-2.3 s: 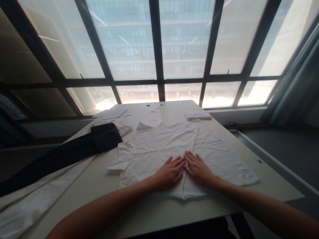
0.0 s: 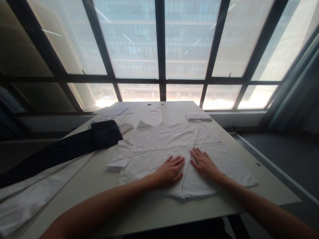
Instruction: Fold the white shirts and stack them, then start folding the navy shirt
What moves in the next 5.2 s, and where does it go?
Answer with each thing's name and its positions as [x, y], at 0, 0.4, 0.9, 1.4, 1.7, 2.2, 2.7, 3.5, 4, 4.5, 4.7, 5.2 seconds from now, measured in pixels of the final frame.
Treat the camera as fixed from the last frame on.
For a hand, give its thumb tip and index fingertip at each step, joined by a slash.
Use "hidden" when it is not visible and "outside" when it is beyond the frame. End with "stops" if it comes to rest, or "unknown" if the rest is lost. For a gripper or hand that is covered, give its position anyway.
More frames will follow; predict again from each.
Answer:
left hand: [183, 175]/[187, 162] [183, 175]/[187, 162] [183, 175]/[187, 162] [183, 175]/[188, 162] [183, 175]/[187, 162] [183, 174]/[186, 162] [177, 165]/[176, 154] unknown
right hand: [191, 160]/[190, 151] [213, 159]/[212, 150] [224, 156]/[224, 150] [187, 156]/[185, 147] [185, 154]/[184, 146] [186, 154]/[184, 146] [186, 153]/[186, 145] [188, 151]/[190, 143] unknown

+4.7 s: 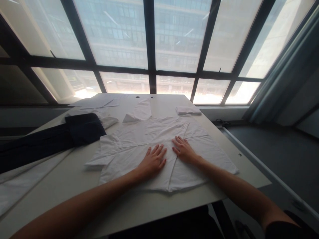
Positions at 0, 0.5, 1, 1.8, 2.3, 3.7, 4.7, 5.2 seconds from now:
left hand: [165, 160]/[167, 150] [165, 160]/[167, 150] [168, 164]/[171, 153] [168, 165]/[172, 155] stops
right hand: [174, 148]/[172, 140] [173, 149]/[171, 141] [174, 150]/[172, 142] [175, 150]/[173, 142] [175, 149]/[174, 141] [191, 140]/[191, 135] stops

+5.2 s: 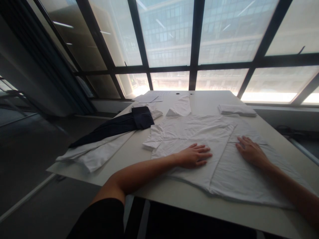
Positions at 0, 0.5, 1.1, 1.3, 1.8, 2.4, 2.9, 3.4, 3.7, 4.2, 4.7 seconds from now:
left hand: [207, 163]/[213, 156] [207, 163]/[213, 156] [197, 152]/[201, 143] [188, 139]/[190, 133] [188, 138]/[189, 132] [187, 138]/[189, 133] [188, 140]/[190, 133] [188, 140]/[190, 133] [188, 141]/[190, 133] [191, 139]/[192, 133] [207, 128]/[205, 123]
right hand: [237, 143]/[239, 138] [237, 143]/[238, 138] [237, 144]/[238, 138] [237, 143]/[238, 138] [237, 143]/[237, 137] [191, 145]/[190, 136] [205, 131]/[203, 125] [213, 120]/[215, 117] [219, 117]/[222, 116] stops

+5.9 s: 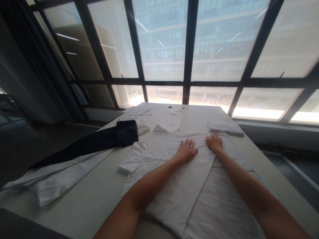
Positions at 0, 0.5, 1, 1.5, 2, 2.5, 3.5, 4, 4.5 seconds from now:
left hand: [198, 149]/[195, 142] [197, 149]/[196, 142] [197, 150]/[195, 143] [198, 151]/[197, 144] [198, 150]/[197, 142] [198, 150]/[197, 144] [204, 158]/[205, 151] [203, 158]/[208, 153] [205, 161]/[208, 154]
right hand: [208, 136]/[210, 136] [197, 138]/[196, 132] [211, 137]/[213, 134] [224, 140]/[225, 136] [233, 140]/[233, 138] [219, 141]/[216, 137] [218, 141]/[214, 137] [205, 146]/[201, 141] [214, 142]/[214, 137]

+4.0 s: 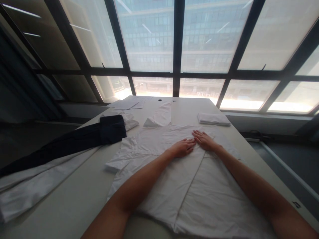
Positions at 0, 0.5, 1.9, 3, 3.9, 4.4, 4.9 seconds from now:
left hand: [193, 150]/[198, 144] [195, 152]/[198, 145] [182, 140]/[180, 133] [180, 134]/[178, 128] [158, 135]/[158, 129] unknown
right hand: [195, 138]/[191, 133] [203, 133]/[203, 129] [183, 133]/[181, 128] [187, 131]/[188, 127] [169, 134]/[168, 128] [187, 129]/[188, 125] [186, 133]/[187, 128]

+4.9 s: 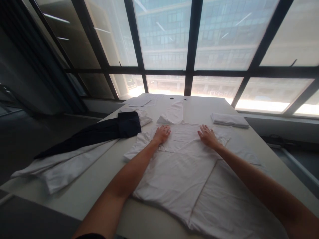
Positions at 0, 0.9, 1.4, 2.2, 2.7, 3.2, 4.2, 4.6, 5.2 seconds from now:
left hand: [170, 131]/[170, 128] [195, 156]/[199, 148] [195, 155]/[198, 147] unknown
right hand: [199, 132]/[199, 127] [226, 138]/[227, 135] [224, 145]/[224, 139] [253, 170]/[255, 161] [225, 180]/[226, 165] [258, 194]/[258, 180] [191, 141]/[192, 134] stops

